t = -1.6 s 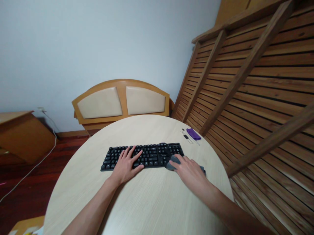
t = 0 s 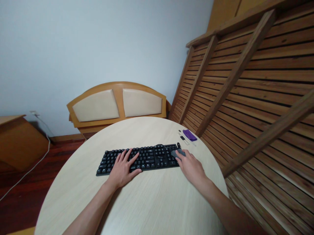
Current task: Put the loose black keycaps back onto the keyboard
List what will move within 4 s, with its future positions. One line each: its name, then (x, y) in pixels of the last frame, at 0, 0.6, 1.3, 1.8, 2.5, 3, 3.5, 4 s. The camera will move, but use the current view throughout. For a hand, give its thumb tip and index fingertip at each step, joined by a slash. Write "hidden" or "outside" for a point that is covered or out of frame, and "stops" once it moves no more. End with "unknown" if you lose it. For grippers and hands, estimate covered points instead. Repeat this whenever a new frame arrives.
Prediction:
black keyboard: (139, 159) (139, 159) (139, 159) (139, 159) (139, 159) (143, 165) (149, 162) (157, 151)
dark grey cloth: (184, 157) (178, 151) (187, 148) (192, 129) (193, 136) stops
left hand: (140, 169)/(139, 153) (140, 169)/(139, 153) (140, 169)/(139, 153) (140, 169)/(139, 153) (140, 170)/(139, 153) (136, 177)/(139, 160) (135, 162)/(136, 156) (137, 166)/(136, 157)
right hand: (178, 158)/(176, 152) (172, 151)/(171, 146) (180, 148)/(179, 142) (187, 128)/(189, 125) (170, 139)/(170, 134) (160, 151)/(161, 151) (159, 168)/(159, 154) (157, 165)/(157, 152)

